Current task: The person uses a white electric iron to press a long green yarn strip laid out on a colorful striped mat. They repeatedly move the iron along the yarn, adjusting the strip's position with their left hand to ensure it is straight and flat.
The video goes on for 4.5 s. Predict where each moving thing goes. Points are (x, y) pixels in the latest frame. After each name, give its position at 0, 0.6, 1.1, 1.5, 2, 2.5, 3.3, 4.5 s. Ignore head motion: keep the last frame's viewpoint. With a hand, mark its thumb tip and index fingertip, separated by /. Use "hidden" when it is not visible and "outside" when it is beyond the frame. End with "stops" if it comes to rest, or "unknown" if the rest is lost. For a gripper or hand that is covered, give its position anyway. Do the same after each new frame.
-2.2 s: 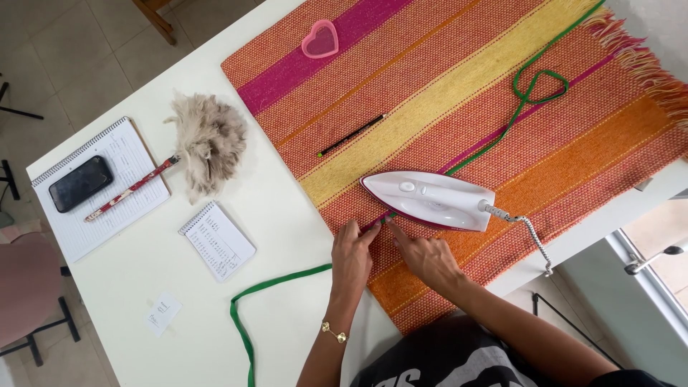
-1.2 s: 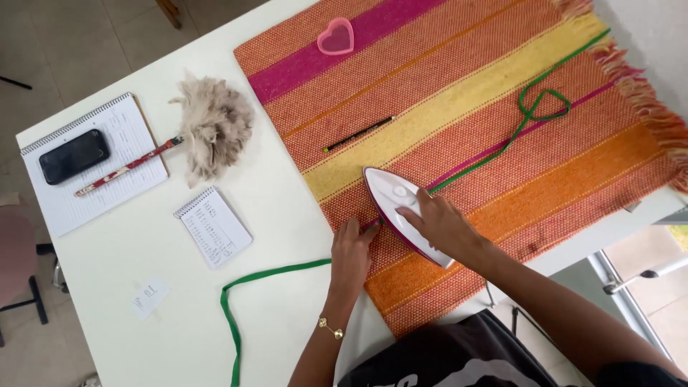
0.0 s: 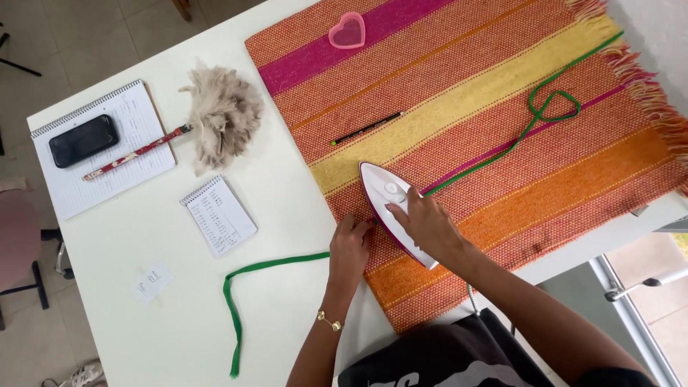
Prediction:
white electric iron: (398, 212) (390, 213) (388, 214) (382, 213) (376, 214) (374, 214) (370, 211) (384, 233)
left hand: (364, 230)/(370, 229) (358, 231)/(362, 230) (357, 233)/(361, 232) (353, 230)/(355, 227) (348, 234)/(349, 229) (346, 238)/(351, 236) (346, 241)/(350, 242) (347, 243)/(350, 243)
right hand: (389, 206)/(411, 205) (382, 205)/(403, 205) (379, 206)/(399, 209) (374, 208)/(394, 207) (367, 208)/(386, 203) (365, 209)/(386, 204) (359, 203)/(379, 201) (374, 234)/(395, 224)

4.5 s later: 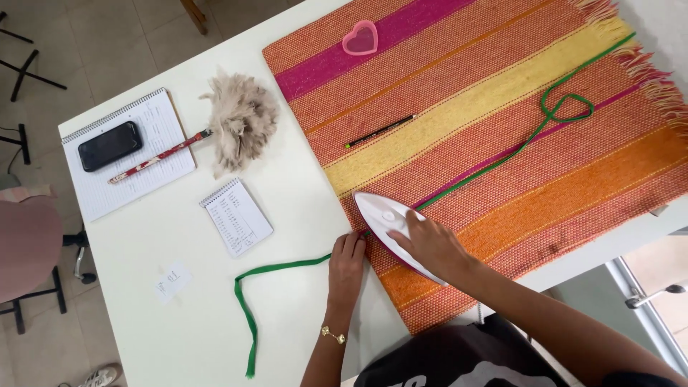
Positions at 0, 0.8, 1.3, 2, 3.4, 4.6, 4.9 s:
white electric iron: (398, 234) (466, 264) stops
long green yarn strip: (462, 183) (473, 179) (523, 161) (546, 144) stops
left hand: (361, 244)/(364, 244) (364, 239)/(366, 232) (397, 225)/(393, 224) (421, 214)/(416, 208) (416, 210)/(418, 207) (417, 211)/(429, 213) (417, 211)/(428, 213)
right hand: (389, 235)/(409, 225) (476, 177)/(464, 170) (577, 157)/(544, 147) (445, 202)/(439, 194) (438, 204)/(436, 199) (470, 189)/(469, 187) (463, 190)/(466, 189)

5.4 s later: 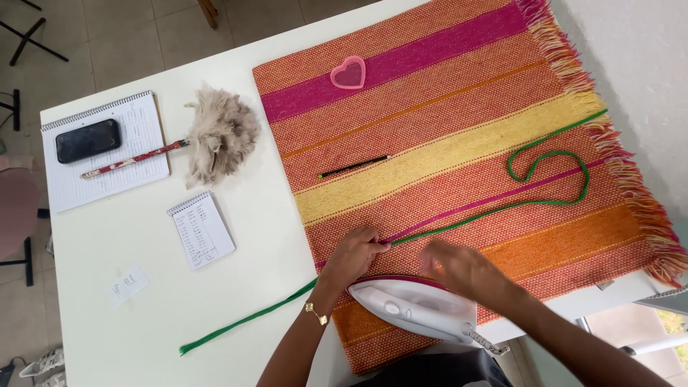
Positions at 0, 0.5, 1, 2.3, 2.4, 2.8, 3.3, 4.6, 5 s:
white electric iron: (416, 307) (437, 306) (423, 252) (400, 239) (398, 238) (398, 239) (399, 239) (398, 237) (393, 236)
left hand: (374, 249)/(386, 252) (375, 247)/(386, 245) (372, 250)/(383, 249) (366, 250)/(367, 248) (363, 250)/(363, 247) (358, 253)/(360, 248) (356, 253)/(357, 253) (354, 260)/(361, 258) (356, 261)/(360, 258)
right hand: (429, 274)/(428, 267) (436, 320)/(447, 313) (419, 257)/(432, 260) (393, 237)/(407, 243) (393, 236)/(406, 239) (395, 237)/(406, 236) (394, 238)/(406, 238) (393, 235)/(405, 236) (382, 232)/(398, 235)

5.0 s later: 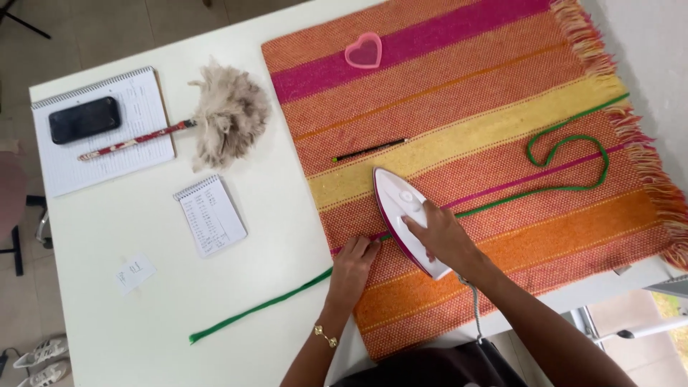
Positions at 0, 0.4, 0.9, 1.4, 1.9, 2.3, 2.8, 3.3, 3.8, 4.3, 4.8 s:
white electric iron: (412, 221) (407, 223) (399, 221) (398, 222) (399, 223) (397, 222) (396, 224) (402, 234) (395, 233) (389, 235) (385, 236)
left hand: (373, 247)/(377, 244) (373, 246)/(376, 245) (373, 248)/(376, 247) (366, 245)/(366, 245) (360, 246)/(363, 245) (360, 253)/(364, 251) (361, 255)/(364, 250) (360, 254)/(367, 245) (361, 254)/(368, 247) (354, 252)/(360, 249) (356, 256)/(360, 255)
right hand: (404, 217)/(418, 221) (400, 220)/(414, 224) (391, 218)/(406, 218) (392, 220)/(406, 218) (393, 222)/(407, 216) (389, 223)/(405, 217) (388, 224)/(403, 222) (397, 235)/(410, 234) (388, 234)/(401, 234) (384, 236)/(397, 234) (378, 235)/(393, 234)

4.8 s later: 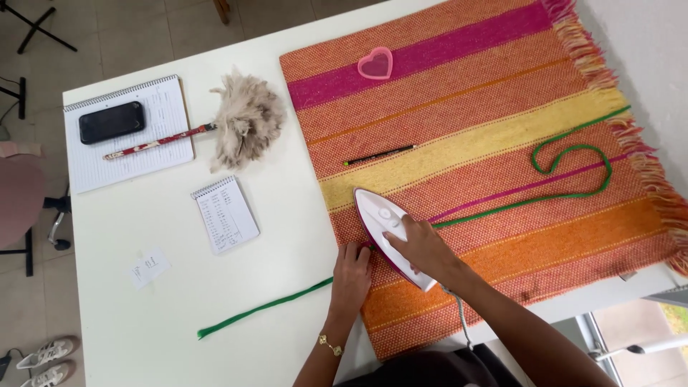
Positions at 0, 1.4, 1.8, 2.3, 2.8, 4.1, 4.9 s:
white electric iron: (393, 238) (446, 289) stops
long green yarn strip: (521, 202) (540, 199) (557, 193) (534, 205) (548, 199) (535, 197) (537, 199)
left hand: (365, 258)/(369, 257) (329, 283)/(332, 269) (286, 279)/(292, 266) (260, 263)/(261, 251) (410, 233)/(412, 228) (393, 233)/(394, 227) (386, 235)/(400, 229)
right hand: (388, 235)/(402, 235) (495, 213)/(490, 208) (559, 194)/(552, 190) (529, 212)/(529, 194) (434, 233)/(429, 219) (419, 230)/(411, 218) (434, 224)/(436, 226)

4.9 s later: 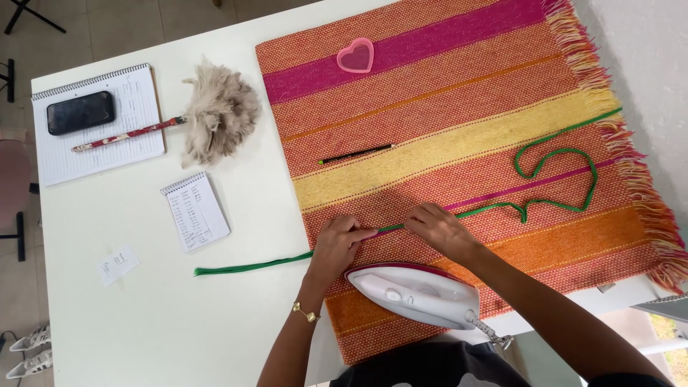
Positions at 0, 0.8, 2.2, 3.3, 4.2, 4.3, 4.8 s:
white electric iron: (416, 295) (415, 293) (396, 232) (385, 230) (375, 235) (375, 235) (366, 234)
left hand: (358, 237)/(372, 232) (356, 238)/(377, 230) (357, 234)/(359, 229) (348, 246)/(354, 240) (336, 248)/(342, 245) (333, 250)/(340, 246) (335, 254)/(339, 248)
right hand: (407, 227)/(410, 230) (414, 313)/(420, 286) (391, 224)/(408, 223) (376, 224)/(394, 222) (362, 226)/(378, 229) (361, 227)/(378, 231) (351, 225)/(369, 223)

